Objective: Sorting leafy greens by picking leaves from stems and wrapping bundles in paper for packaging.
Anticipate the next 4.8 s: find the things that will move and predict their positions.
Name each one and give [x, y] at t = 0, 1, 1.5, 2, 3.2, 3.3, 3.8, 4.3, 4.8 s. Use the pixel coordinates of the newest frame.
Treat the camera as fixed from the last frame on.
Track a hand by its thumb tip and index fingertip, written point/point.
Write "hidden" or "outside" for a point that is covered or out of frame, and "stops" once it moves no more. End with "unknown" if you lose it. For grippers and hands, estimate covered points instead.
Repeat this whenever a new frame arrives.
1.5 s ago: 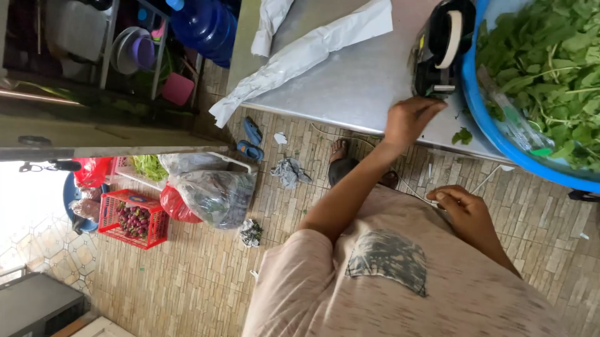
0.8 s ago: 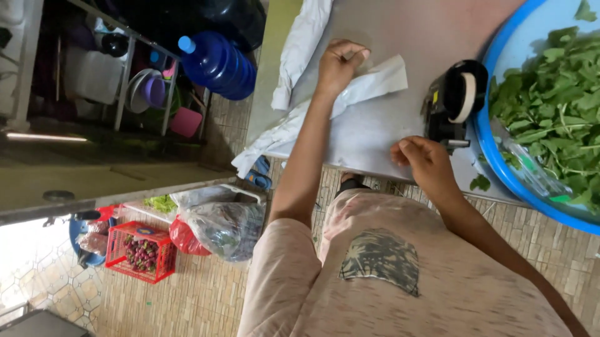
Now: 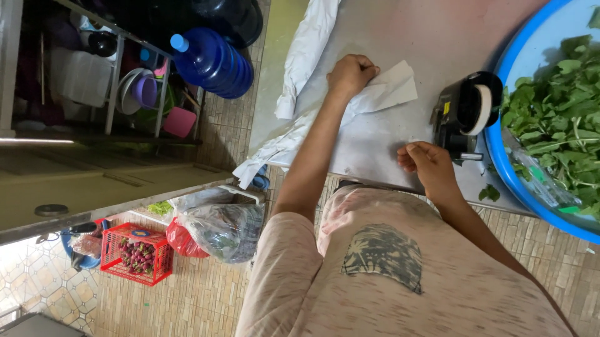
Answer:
paper-wrapped bundle of greens: [326, 116] [325, 116] [336, 125] [376, 155] [402, 125] [406, 127] [429, 135] [431, 135] [433, 129]
left hand: [378, 69]/[376, 74] [376, 95]/[376, 81] [378, 108]/[378, 109] [407, 170]/[421, 168] [437, 125]/[448, 82] [454, 134]/[450, 85] [440, 96]/[413, 100] [431, 94]/[427, 83] [428, 90]/[417, 26]
right hand: [410, 146]/[399, 153] [407, 148]/[399, 152] [416, 130]/[407, 134] [435, 110]/[429, 101] [468, 109]/[484, 68] [469, 104]/[476, 81] [468, 108]/[476, 105] [470, 107]/[474, 110] [476, 100]/[480, 105]

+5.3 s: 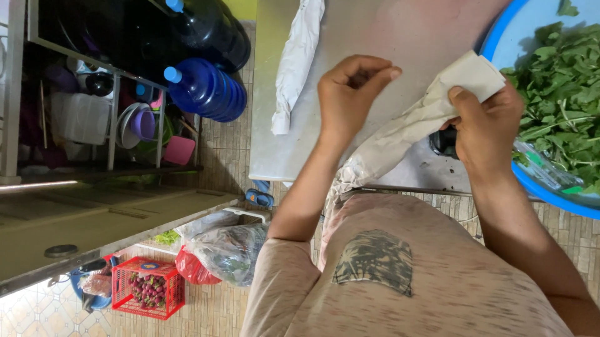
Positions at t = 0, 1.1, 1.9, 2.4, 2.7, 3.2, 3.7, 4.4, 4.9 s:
paper-wrapped bundle of greens: [417, 122] [419, 114] [397, 107] [396, 111] [395, 112] [378, 93] [372, 81] [275, 35] [288, 47]
paper-wrapped bundle of greens: [298, 56] [298, 56] [298, 56] [298, 56] [298, 56] [298, 56] [298, 56] [298, 56] [309, 44]
left hand: [397, 71]/[391, 68] [429, 82]/[433, 95] [405, 59]/[389, 90] [402, 66]/[408, 88] [406, 67]/[421, 72] [382, 39]/[375, 61] [366, 80]/[351, 41] [283, 41]/[264, 16] [282, 47]/[280, 46]
right hand: [455, 90]/[460, 85] [456, 82]/[450, 79] [440, 94]/[437, 94] [433, 94]/[422, 87] [421, 99]/[417, 101] [377, 145]/[381, 104] [376, 71]/[372, 59] [331, 49]/[331, 47] [304, 39]/[321, 38]

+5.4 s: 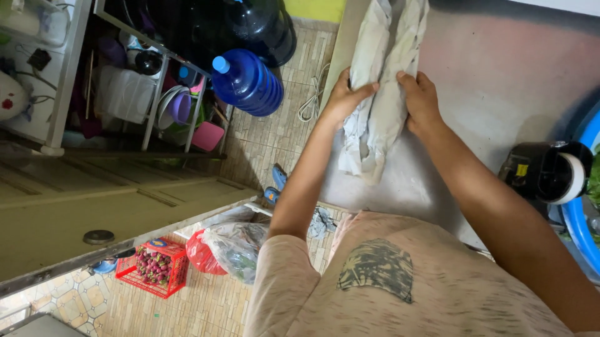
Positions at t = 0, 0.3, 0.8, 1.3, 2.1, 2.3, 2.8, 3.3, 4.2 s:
paper-wrapped bundle of greens: [366, 75] [363, 75] [365, 75] [398, 101] [598, 199] outside outside outside outside
paper-wrapped bundle of greens: [397, 80] [393, 77] [402, 82] [458, 116] outside outside outside outside outside
left hand: [382, 85]/[360, 69] [376, 93]/[361, 78] [372, 105]/[358, 78] [401, 138]/[389, 96] [599, 251]/[557, 183] outside outside outside [549, 229]/[516, 215]
right hand: [397, 71]/[400, 72] [394, 75]/[407, 72] [406, 83]/[414, 68] [455, 116]/[471, 87] outside outside outside outside outside

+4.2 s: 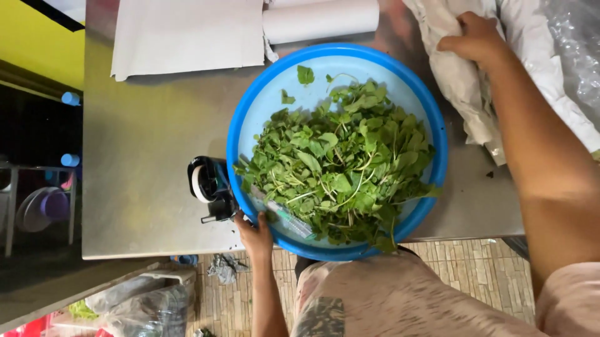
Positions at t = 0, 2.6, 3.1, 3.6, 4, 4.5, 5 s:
left hand: [261, 214]/[243, 211] [260, 61]/[266, 54] [247, 59]/[253, 55] [264, 73]/[260, 64] [256, 72]/[257, 70] [259, 79]/[256, 71] [256, 67]/[259, 69]

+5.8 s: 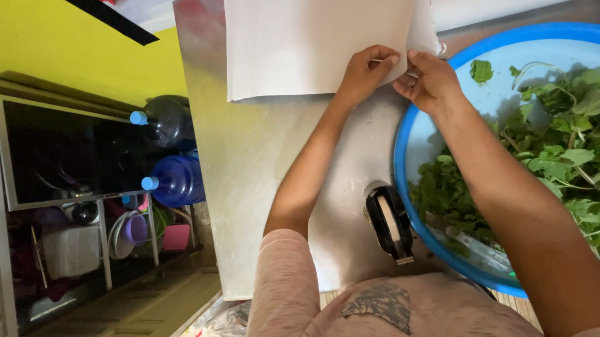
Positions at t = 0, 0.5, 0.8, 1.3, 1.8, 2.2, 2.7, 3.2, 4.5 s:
black tape dispenser: [390, 224] [390, 224] [390, 224] [390, 224] [390, 224] [379, 219] [396, 202] [339, 180] [222, 141]
white sheet of wrapping paper: [319, 45] [317, 46] [317, 46] [330, 45] [69, 195] [213, 236] [275, 237] [287, 259] [312, 228]
blue basin of leafy greens: [520, 164] [520, 164] [520, 164] [520, 164] [520, 164] [520, 164] [520, 164] [520, 164] [464, 166]
left hand: [394, 57]/[399, 59] [401, 65]/[398, 67] [398, 66]/[398, 70] [275, 6]/[278, 17] outside [297, 229]/[298, 230] [377, 236]/[381, 232] [303, 193]/[332, 176] [225, 239]/[222, 229]
right hand: [410, 50]/[409, 55] [402, 54]/[403, 57] [404, 51]/[404, 57] [414, 57]/[420, 57] [409, 92]/[418, 70] [360, 219]/[378, 173] [393, 184]/[406, 154] [323, 152]/[333, 125] [397, 195]/[398, 191]

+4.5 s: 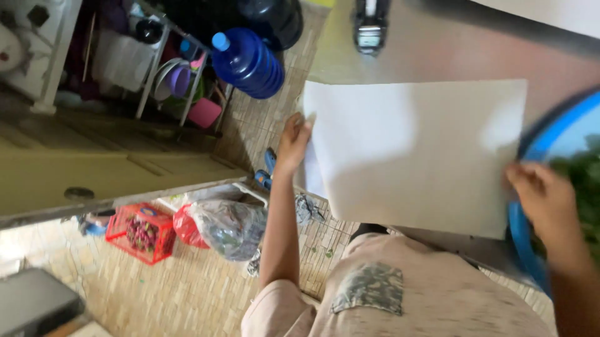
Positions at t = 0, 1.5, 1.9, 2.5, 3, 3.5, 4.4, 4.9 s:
white sheet of wrapping paper: [414, 154] [444, 189] stops
blue basin of leafy greens: [567, 187] outside outside outside stops
left hand: [305, 123]/[299, 115] [530, 233]/[512, 211] [528, 219]/[512, 181] outside outside outside outside outside
right hand: [510, 172]/[509, 171] outside outside outside outside outside outside outside

